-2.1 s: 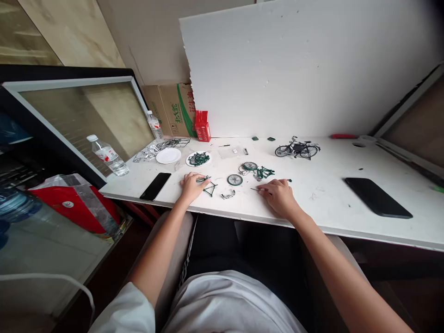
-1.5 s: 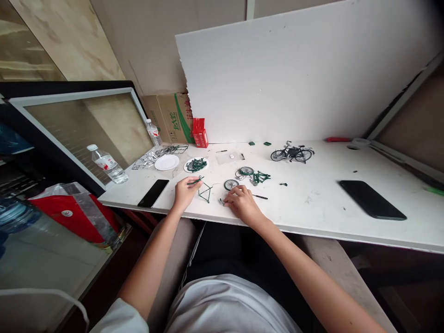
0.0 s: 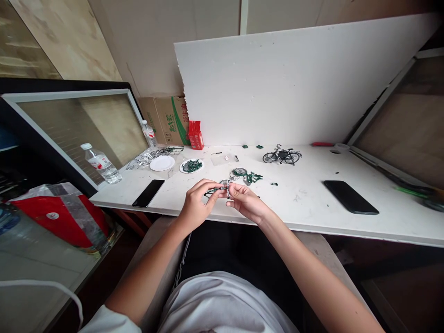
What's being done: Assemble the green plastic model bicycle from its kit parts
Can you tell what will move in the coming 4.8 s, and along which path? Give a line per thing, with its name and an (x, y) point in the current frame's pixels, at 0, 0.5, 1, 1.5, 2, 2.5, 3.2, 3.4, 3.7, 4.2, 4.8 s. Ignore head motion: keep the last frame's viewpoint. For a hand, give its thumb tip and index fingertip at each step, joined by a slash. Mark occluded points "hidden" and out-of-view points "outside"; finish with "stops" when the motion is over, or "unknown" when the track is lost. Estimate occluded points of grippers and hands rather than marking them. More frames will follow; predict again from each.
green model bicycle frame: (211, 191) (213, 196) (211, 200) (212, 202) (213, 198) (214, 198) (213, 200) (214, 198) (213, 196) (213, 197) (214, 202)
silver model handlebar: (227, 189) (229, 195) (226, 197) (224, 199) (224, 193) (226, 195) (224, 202) (224, 203) (224, 202) (226, 204) (224, 206)
green model front fork: (256, 178) (256, 178) (256, 178) (256, 178) (256, 178) (256, 178) (256, 178) (256, 177) (256, 177) (242, 176) (222, 194)
left hand: (219, 191)/(224, 187) (222, 195)/(225, 193) (219, 195)/(221, 195) (217, 196)/(222, 197) (220, 193)/(209, 172) (222, 196)/(216, 188) (224, 199)/(219, 192) (223, 199)/(220, 191) (223, 196)/(222, 189) (225, 199)/(223, 196) (225, 202)/(223, 203)
right hand: (229, 190)/(229, 193) (227, 197)/(232, 197) (226, 201)/(230, 199) (232, 209)/(230, 202) (226, 190)/(230, 187) (237, 180)/(241, 189) (267, 170)/(264, 170) (260, 173)/(262, 173) (261, 174)/(261, 176) (246, 171)/(245, 176) (229, 187)/(231, 198)

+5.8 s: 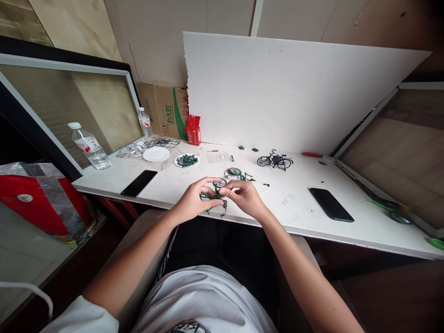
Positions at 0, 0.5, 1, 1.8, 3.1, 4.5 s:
green model bicycle frame: (210, 199) (210, 199) (207, 201) (209, 208) (212, 195) (209, 199)
silver model handlebar: (224, 208) (225, 208) (223, 208) (219, 217) (210, 176) (211, 183)
green model front fork: (218, 193) (216, 190) (214, 191) (216, 197) (224, 184) (226, 195)
left hand: (224, 203)/(221, 180) (224, 201)/(220, 181) (224, 204)/(220, 181) (218, 205)/(226, 186) (218, 188)/(225, 187) (221, 194)/(219, 191)
right hand: (220, 190)/(221, 198) (222, 194)/(218, 195) (219, 197)/(217, 199) (220, 197)/(212, 190) (229, 186)/(226, 182) (221, 191)/(220, 191)

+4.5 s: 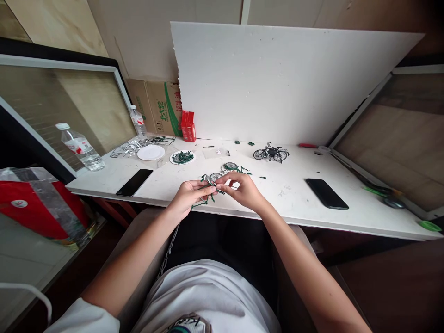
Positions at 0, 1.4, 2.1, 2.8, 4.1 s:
green model bicycle frame: (205, 194) (203, 184) (205, 186) stops
silver model handlebar: (206, 179) (203, 169) (205, 171) stops
green model front fork: (219, 189) (214, 177) (217, 183) (218, 185) (219, 187)
left hand: (216, 189)/(215, 187) (213, 176)/(210, 177) (216, 180)/(214, 180) stops
right hand: (217, 186)/(216, 186) (234, 180)/(225, 167) (231, 179)/(226, 179) (239, 180)/(235, 180) (245, 179)/(246, 183)

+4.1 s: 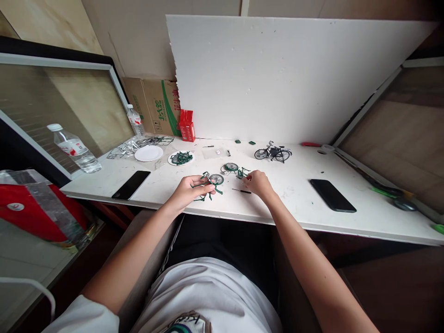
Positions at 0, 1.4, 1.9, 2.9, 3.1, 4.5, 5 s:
green model bicycle frame: (204, 192) (206, 195) (207, 197) (206, 202) (205, 203) (203, 207) (205, 208)
green model front fork: (218, 191) (222, 195) (220, 195) (218, 197) (218, 199) (214, 205) (218, 207)
left hand: (216, 186)/(214, 183) (218, 193)/(219, 187) (216, 193)/(216, 186) (215, 192)/(217, 187) (215, 193)/(215, 191) (212, 197)/(214, 194) (215, 198)/(214, 192)
right hand: (246, 180)/(247, 184) (240, 180)/(240, 185) (220, 187)/(220, 189) (219, 187)/(219, 189) (219, 188)/(218, 190) (219, 195)/(215, 196) (219, 194)/(217, 198)

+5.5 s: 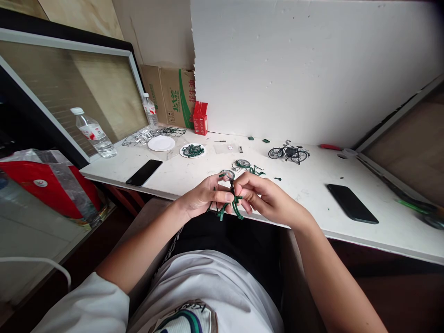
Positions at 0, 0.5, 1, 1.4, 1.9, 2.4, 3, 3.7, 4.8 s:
green model bicycle frame: (221, 206) (222, 206) (223, 208) (224, 210) (226, 212) (226, 208) (219, 193) (221, 193) (220, 185)
silver model handlebar: (226, 179) (226, 178) (229, 181) (234, 186) (237, 190) (236, 187) (221, 174) (224, 177) (222, 170)
green model front fork: (237, 208) (237, 206) (238, 208) (240, 212) (241, 216) (243, 210) (237, 191) (238, 193) (242, 185)
small black screwdriver: hidden hidden hidden hidden hidden hidden (250, 187) (254, 175) (255, 170)
left hand: (234, 198)/(231, 186) (235, 195)/(232, 189) (235, 199)/(234, 189) (239, 203)/(239, 189) (242, 207)/(241, 189) (241, 202)/(242, 190) (234, 187)/(225, 179) (236, 189)/(228, 184) (239, 186)/(233, 179)
right hand: (241, 194)/(239, 197) (241, 192)/(239, 196) (240, 194)/(237, 197) (242, 194)/(243, 181) (240, 200)/(241, 185) (243, 194)/(237, 183) (251, 190)/(256, 188) (257, 174)/(254, 176) (268, 162)/(263, 163)

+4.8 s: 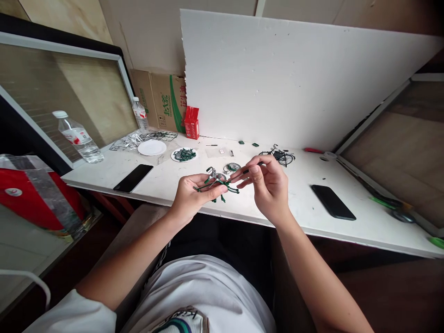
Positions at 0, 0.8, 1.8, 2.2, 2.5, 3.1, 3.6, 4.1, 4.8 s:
silver model handlebar: (212, 174) (214, 175) (215, 176) (213, 175) (212, 173) (213, 178) (213, 178) (212, 180) (217, 182)
green model front fork: (231, 188) (232, 190) (232, 192) (231, 190) (229, 187) (232, 191) (232, 190) (231, 190) (220, 186)
right hand: (253, 165)/(250, 167) (249, 169)/(246, 169) (245, 171)/(239, 166) (244, 172)/(245, 151) (250, 172)/(247, 153) (248, 170)/(252, 170) (252, 168)/(252, 159) (251, 170)/(252, 164) (242, 175)/(243, 170)

